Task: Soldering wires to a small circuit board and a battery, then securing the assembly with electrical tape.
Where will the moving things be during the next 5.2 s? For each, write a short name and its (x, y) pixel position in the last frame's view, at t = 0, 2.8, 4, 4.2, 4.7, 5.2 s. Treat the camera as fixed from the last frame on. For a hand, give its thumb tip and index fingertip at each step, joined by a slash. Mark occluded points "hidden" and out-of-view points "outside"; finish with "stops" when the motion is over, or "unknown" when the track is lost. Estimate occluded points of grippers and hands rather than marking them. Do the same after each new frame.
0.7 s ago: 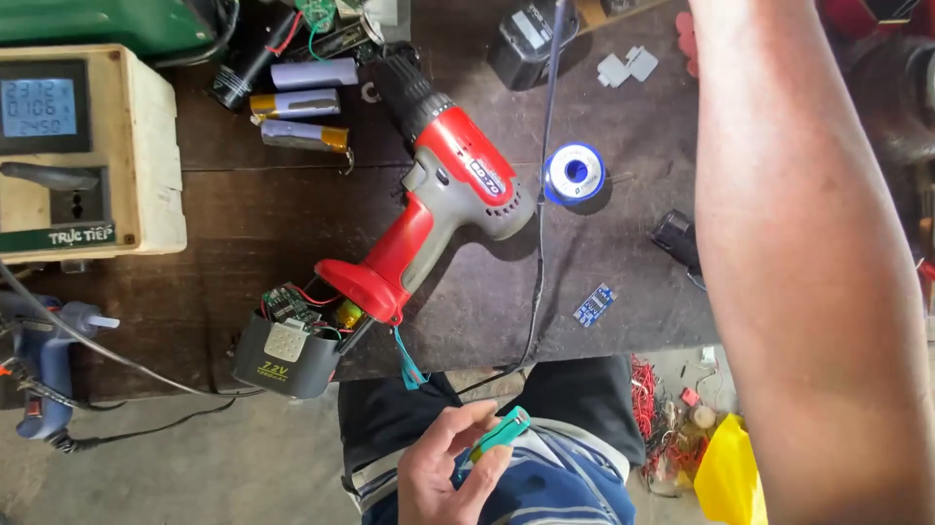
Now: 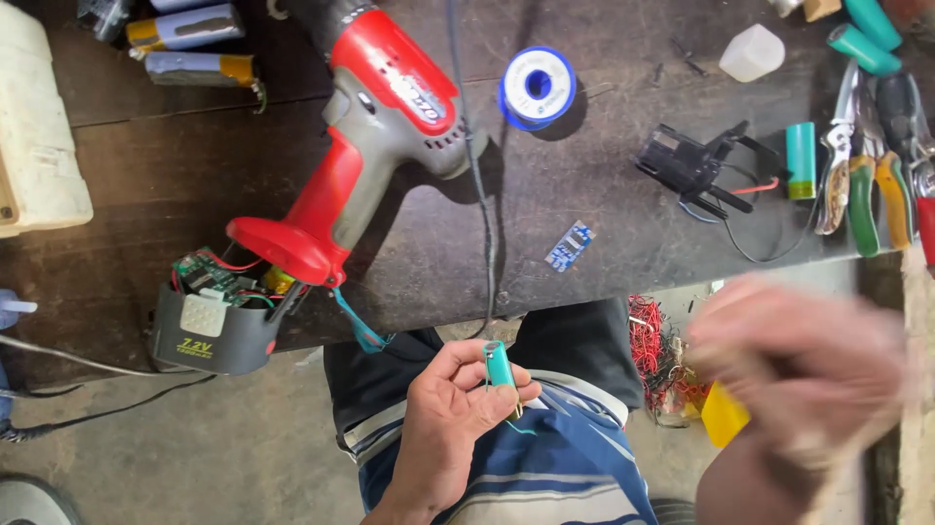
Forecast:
teal cylindrical battery with wire: (500, 370) hidden (542, 363) (513, 363) (565, 383) (522, 367)
roll of amber tape: hidden outside outside outside (750, 373) (616, 385)

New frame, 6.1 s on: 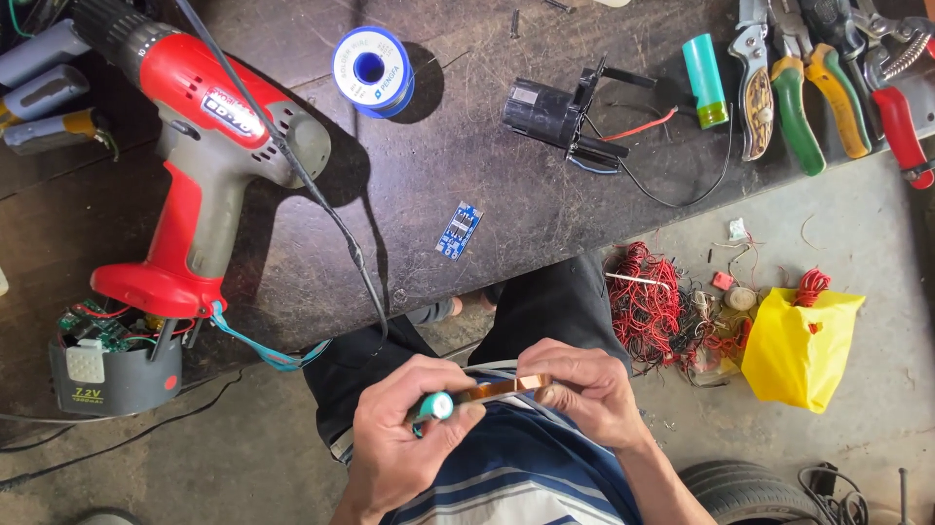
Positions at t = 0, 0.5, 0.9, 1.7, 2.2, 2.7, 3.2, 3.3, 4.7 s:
teal cylindrical battery with wire: (432, 408) (455, 431) (475, 417) (464, 421) (451, 446) (450, 433) (464, 426) stops
roll of amber tape: (497, 389) (497, 381) (467, 358) (479, 375) (495, 383) (494, 384) (464, 369) (465, 372) (465, 378)
left hand: (477, 402)/(468, 382) (498, 417)/(487, 401) (474, 403)/(480, 379) (464, 399)/(480, 385) (476, 425)/(487, 422) (486, 415)/(483, 391) (445, 399)/(471, 383) (445, 399)/(472, 385) (461, 389)/(473, 379)
right hand: (535, 401)/(517, 380) (529, 367)/(501, 342) (506, 379)/(497, 342) (510, 401)/(478, 388) (504, 405)/(490, 387) (505, 396)/(497, 384) (505, 408)/(479, 392) (502, 412)/(475, 394) (499, 415)/(469, 401)

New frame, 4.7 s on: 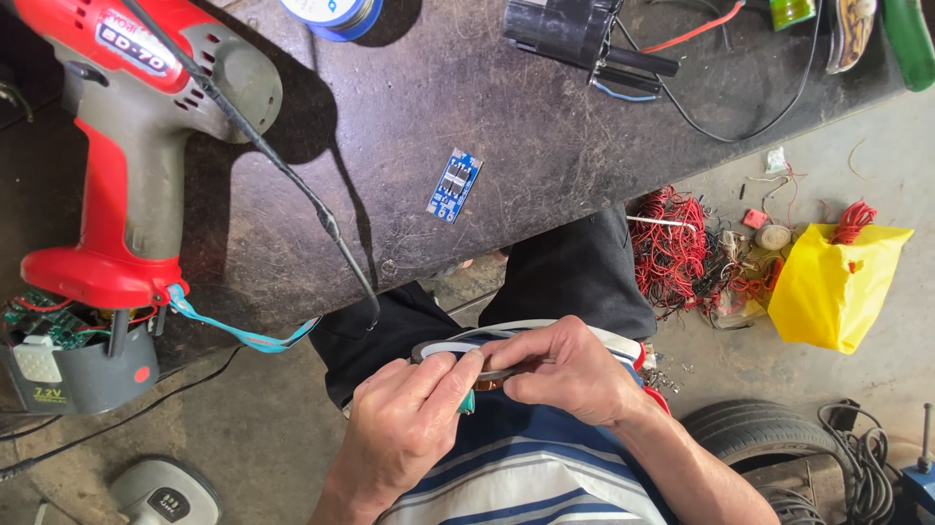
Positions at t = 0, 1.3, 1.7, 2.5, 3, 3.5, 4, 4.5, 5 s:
teal cylindrical battery with wire: (467, 403) (462, 399) (460, 399) (458, 396) (459, 393) (450, 387) (449, 367) (481, 364) (492, 349)
roll of amber tape: (465, 363) (478, 375) (479, 376) (479, 374) (481, 375) (484, 377) (488, 390) (497, 383) (501, 380)
left hand: (464, 366)/(477, 356) (446, 367)/(475, 355) (438, 370)/(476, 357) (437, 371)/(472, 356) (437, 370)/(472, 352) (436, 372)/(468, 347) (443, 373)/(484, 351) (480, 360)/(504, 335) (501, 355)/(525, 335)
right hand: (508, 391)/(474, 377) (505, 393)/(483, 376) (503, 393)/(479, 377) (508, 388)/(482, 373) (505, 389)/(482, 371) (519, 386)/(482, 375) (506, 397)/(496, 393) (535, 371)/(533, 352) (536, 374)/(527, 373)

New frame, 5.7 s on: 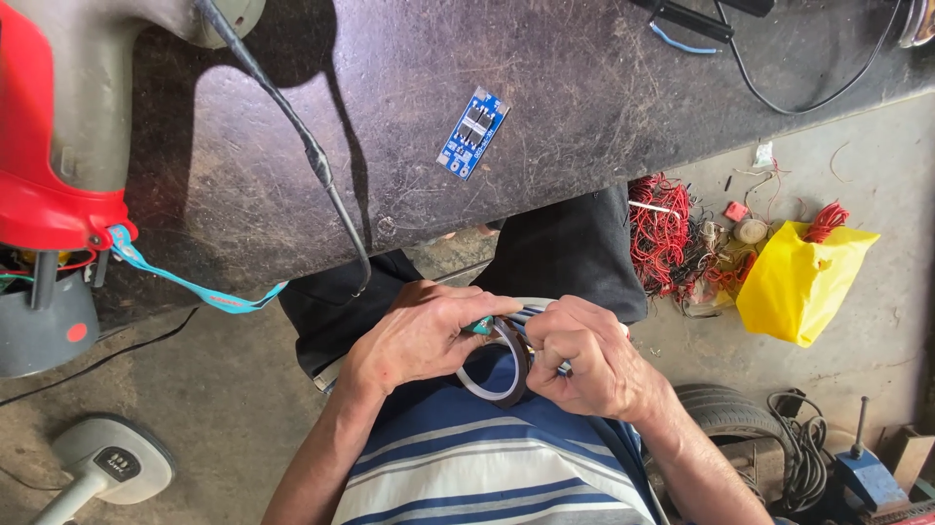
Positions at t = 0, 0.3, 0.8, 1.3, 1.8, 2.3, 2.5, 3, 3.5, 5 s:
teal cylindrical battery with wire: (481, 325) (463, 319) (433, 310) (443, 339) (459, 329) (459, 339) (454, 332) (468, 305) (474, 311) (486, 310)
roll of amber tape: (492, 362) (484, 352) (505, 323) (518, 300) (497, 308) (499, 296) (495, 298) (506, 299) (503, 303) (502, 310)
left hand: (497, 332)/(526, 312) (483, 328)/(511, 302) (459, 307)/(463, 268) (478, 321)/(476, 318) (469, 321)/(471, 321) (476, 333)/(478, 330) (473, 326)/(477, 326) (466, 320)/(476, 277) (480, 326)/(482, 285) (473, 330)/(481, 305)
right hand: (530, 340)/(539, 363) (563, 321)/(574, 321) (500, 344)/(495, 333) (488, 349)/(505, 333) (481, 355)/(499, 294) (488, 328)/(476, 310) (486, 328)/(478, 324) (497, 323)/(497, 326) (494, 321)/(495, 325) (491, 326)/(503, 338)

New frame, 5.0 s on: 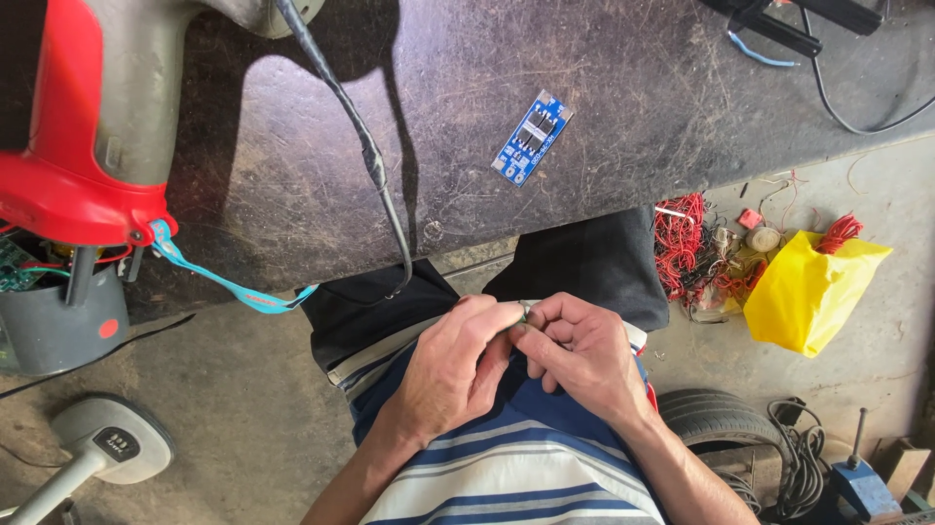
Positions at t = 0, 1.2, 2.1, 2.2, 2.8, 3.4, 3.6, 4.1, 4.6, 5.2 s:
teal cylindrical battery with wire: (519, 315) (493, 319) (488, 318) (489, 318) (491, 314) (500, 310) (503, 309) (490, 319) (483, 312) (473, 303)
left hand: (504, 335)/(515, 310) (497, 335)/(500, 294) (499, 324)/(503, 296) (499, 323)/(503, 295) (497, 314)/(508, 292) (501, 316)/(506, 289) (501, 314)/(509, 288) (507, 327)/(509, 297) (492, 305)/(503, 290) (483, 293)/(474, 292)
right hand: (519, 329)/(530, 342) (523, 344)/(523, 300) (515, 355)/(522, 307) (515, 354)/(523, 305) (516, 325)/(520, 312) (519, 321)/(516, 310) (517, 319)/(515, 301) (512, 320)/(513, 305) (508, 323)/(511, 305) (519, 332)/(527, 300)

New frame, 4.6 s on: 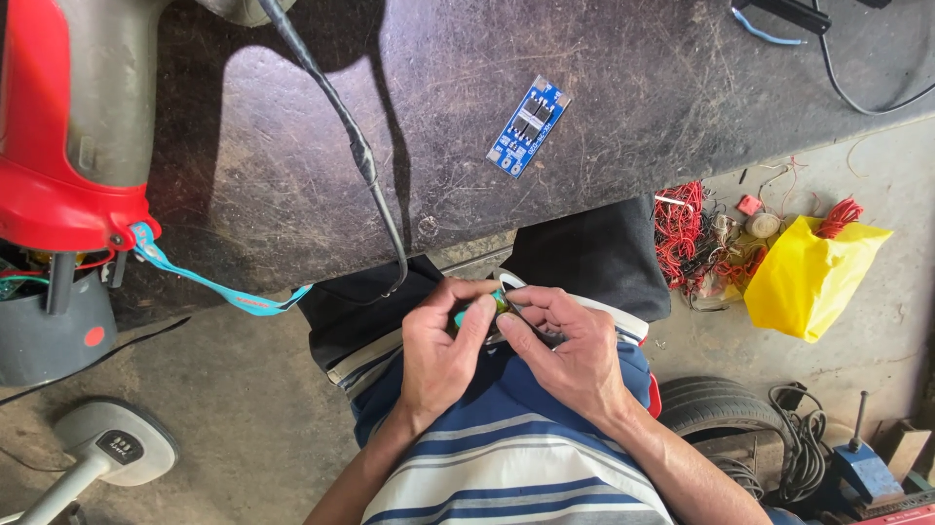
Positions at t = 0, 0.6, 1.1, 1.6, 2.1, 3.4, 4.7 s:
teal cylindrical battery with wire: (481, 309) (471, 300) (475, 299) (485, 309) (490, 321) (503, 318) (488, 310)
roll of amber tape: (524, 303) (525, 317) (526, 306) (528, 307) (524, 306) (536, 312) (542, 316)
left hand: (489, 301)/(501, 286) (481, 290)/(471, 288) (480, 285)/(472, 293) (487, 286)/(474, 296) (493, 291)/(485, 291) (493, 321)/(486, 305) (489, 324)/(493, 313)
right hand: (506, 319)/(509, 300) (518, 328)/(525, 295) (518, 313)/(519, 289) (515, 310)/(505, 282) (517, 315)/(502, 290) (528, 322)/(513, 287) (535, 328)/(536, 289)

